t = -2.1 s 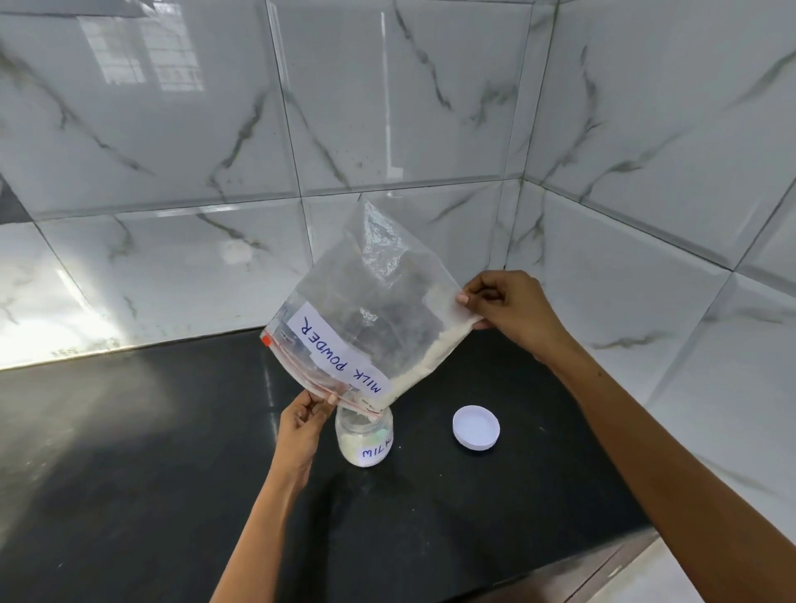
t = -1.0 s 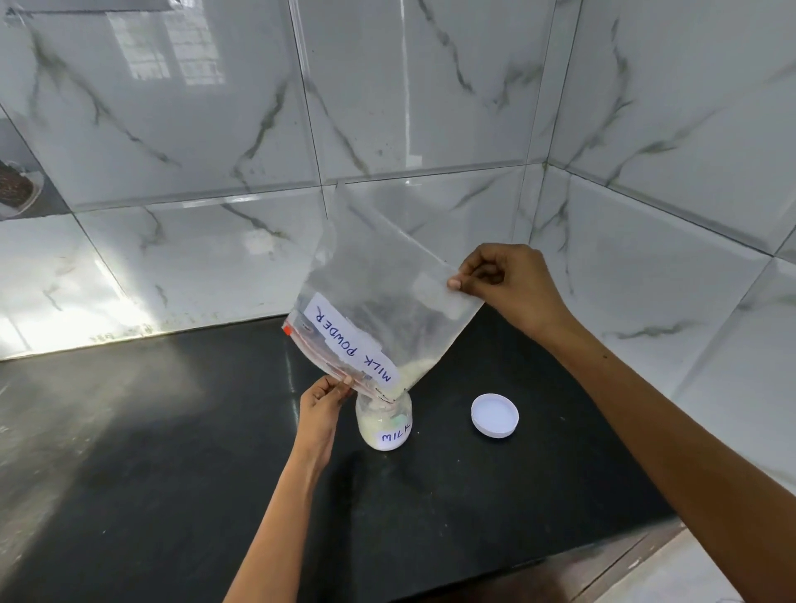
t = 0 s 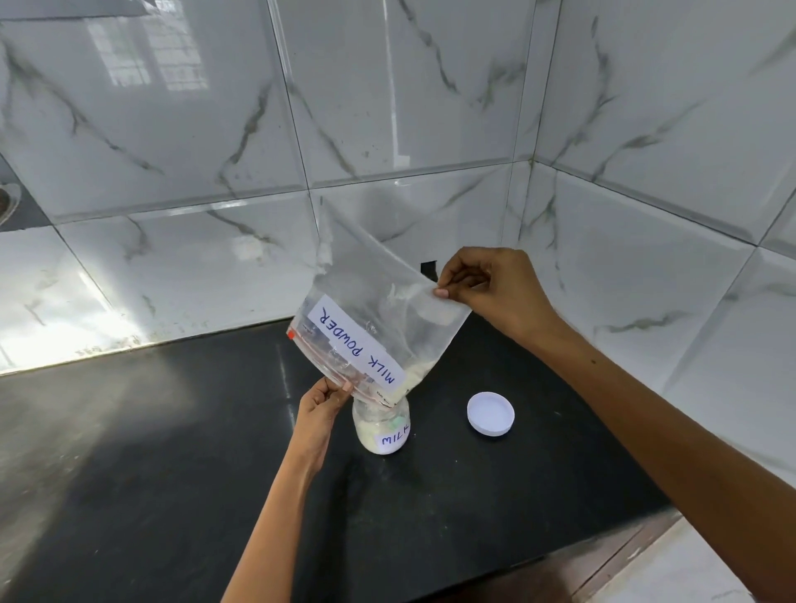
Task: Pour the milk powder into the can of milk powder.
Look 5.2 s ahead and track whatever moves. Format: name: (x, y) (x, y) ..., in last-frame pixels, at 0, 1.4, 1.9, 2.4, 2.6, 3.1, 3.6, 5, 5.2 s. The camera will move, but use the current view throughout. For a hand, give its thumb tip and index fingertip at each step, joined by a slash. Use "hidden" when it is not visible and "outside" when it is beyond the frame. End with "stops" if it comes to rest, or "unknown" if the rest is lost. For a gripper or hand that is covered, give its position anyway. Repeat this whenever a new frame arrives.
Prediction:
clear zip bag labelled MILK POWDER: (373, 308) (379, 301) (379, 305) (390, 292) (377, 294) (374, 293) (367, 298) (370, 295) (366, 300)
right hand: (438, 286)/(445, 280) (460, 302)/(474, 284) (471, 290)/(470, 285) (479, 268)/(473, 269) (458, 259)/(454, 259) (447, 275)/(455, 271) (461, 300)/(468, 285) (440, 278)/(448, 278) (430, 287)/(443, 290)

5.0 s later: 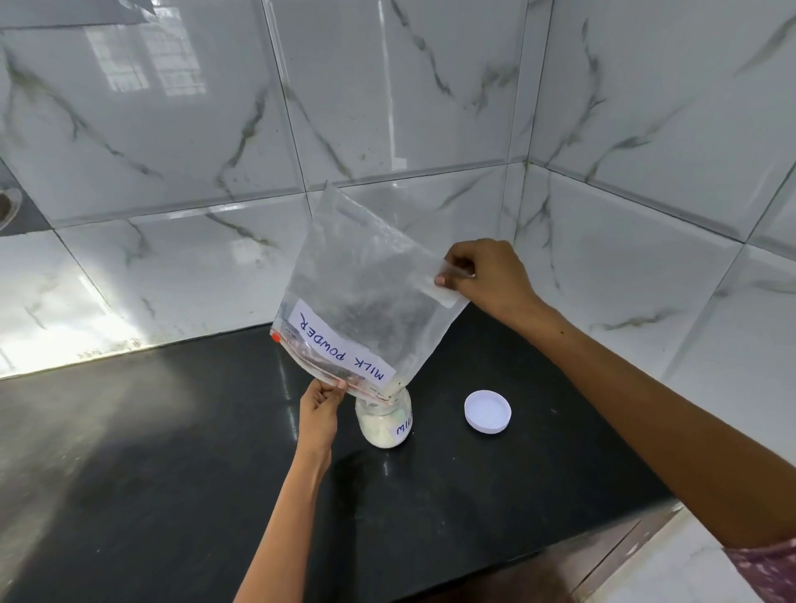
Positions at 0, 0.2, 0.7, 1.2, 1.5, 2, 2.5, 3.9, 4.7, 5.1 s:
right hand: (435, 277)/(443, 277) (425, 286)/(438, 288) (424, 262)/(435, 261) (417, 267)/(429, 265) (415, 275)/(423, 269) (418, 268)/(443, 278) (421, 287)/(444, 274) (432, 298)/(448, 274) (431, 284)/(440, 269) (432, 302)/(451, 276)

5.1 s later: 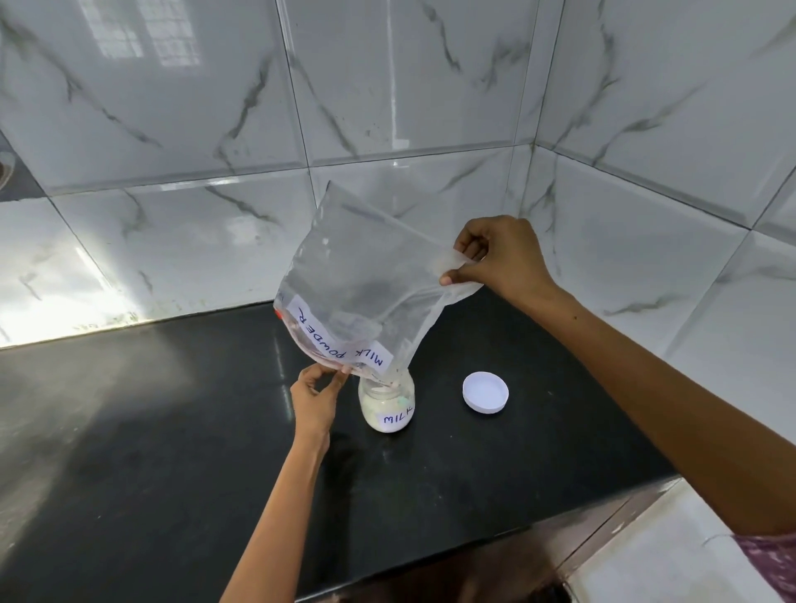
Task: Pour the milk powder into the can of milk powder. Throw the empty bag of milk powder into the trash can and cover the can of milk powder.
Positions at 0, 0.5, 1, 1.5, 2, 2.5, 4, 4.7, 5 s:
clear zip bag labelled MILK POWDER: (366, 282) (378, 276) (381, 270) (344, 292) (351, 280) (371, 271) (393, 248) (383, 319) (385, 335)
left hand: (349, 366)/(347, 363) (354, 363)/(353, 365) (349, 365)/(345, 368) (355, 373)/(351, 377) (350, 376)/(347, 373) (344, 360)/(347, 364) (309, 233)/(276, 202) (294, 310)/(293, 294) (300, 324)/(298, 311)
right hand: (437, 279)/(457, 254) (451, 256)/(466, 235) (441, 247)/(448, 237) (385, 246)/(390, 241) (395, 238)/(413, 226) (442, 243)/(451, 235) (434, 240)/(428, 234) (439, 308)/(435, 269) (441, 320)/(431, 289)

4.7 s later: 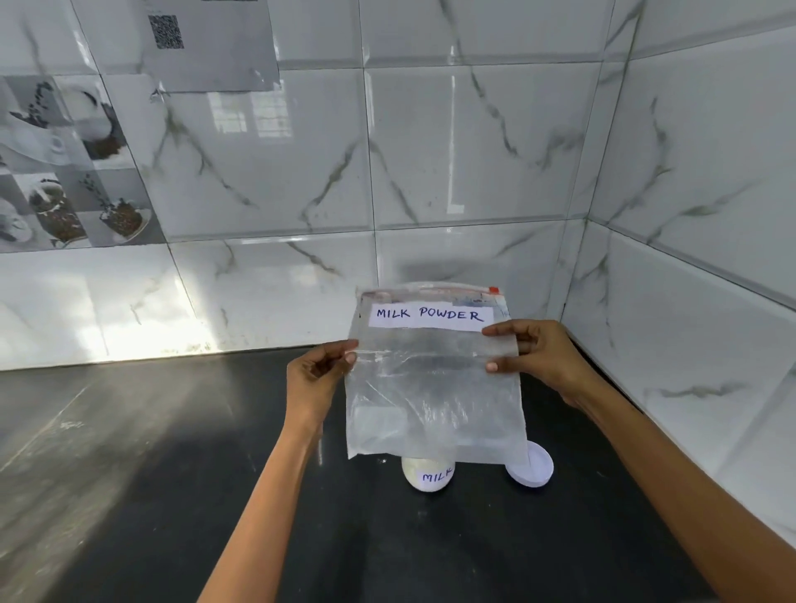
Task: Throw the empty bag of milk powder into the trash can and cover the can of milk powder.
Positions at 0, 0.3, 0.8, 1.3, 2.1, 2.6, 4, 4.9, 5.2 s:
clear zip bag labelled MILK POWDER: (433, 375) (432, 392) (414, 377) (386, 411) outside outside outside outside hidden
left hand: (353, 358)/(354, 344) (357, 371)/(357, 360) (338, 387)/(338, 387) (323, 434)/(311, 415) outside outside outside outside (394, 496)/(398, 491)
right hand: (486, 370)/(485, 333) (488, 382)/(480, 351) (479, 378)/(472, 364) (456, 424)/(456, 408) outside outside outside outside (504, 481)/(491, 473)

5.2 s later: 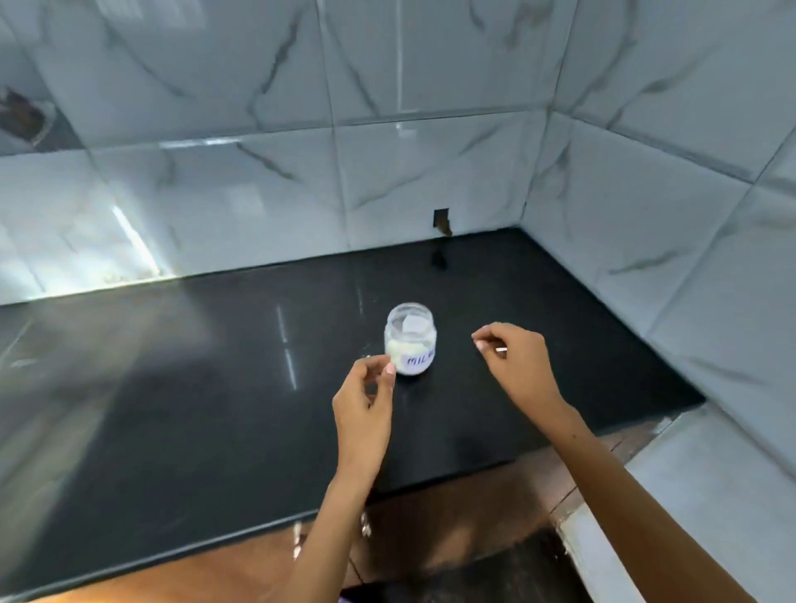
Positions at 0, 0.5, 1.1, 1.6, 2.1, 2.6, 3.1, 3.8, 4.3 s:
white round jar lid: (501, 351) (492, 338) (420, 269) (415, 303) (411, 316) (409, 311) (411, 312) (409, 315) (386, 260)
small clear jar labelled MILK: (410, 339) (410, 339) (413, 332) (407, 341) (410, 344) (412, 341) (411, 340) (406, 342) (388, 286)
left hand: (391, 365)/(395, 361) (442, 354)/(377, 334) (437, 328)/(398, 311) (434, 334)/(396, 315) (425, 343)/(394, 320) (428, 339)/(395, 319) (428, 339)/(399, 315) (425, 346)/(394, 320) (391, 282)/(373, 267)
right hand: (485, 345)/(473, 341) (480, 360)/(486, 335) (408, 274)/(412, 236) (411, 324)/(426, 307) (415, 336)/(387, 307) (402, 321)/(436, 301) (401, 322)/(411, 318) (406, 338)/(398, 307) (378, 277)/(382, 258)

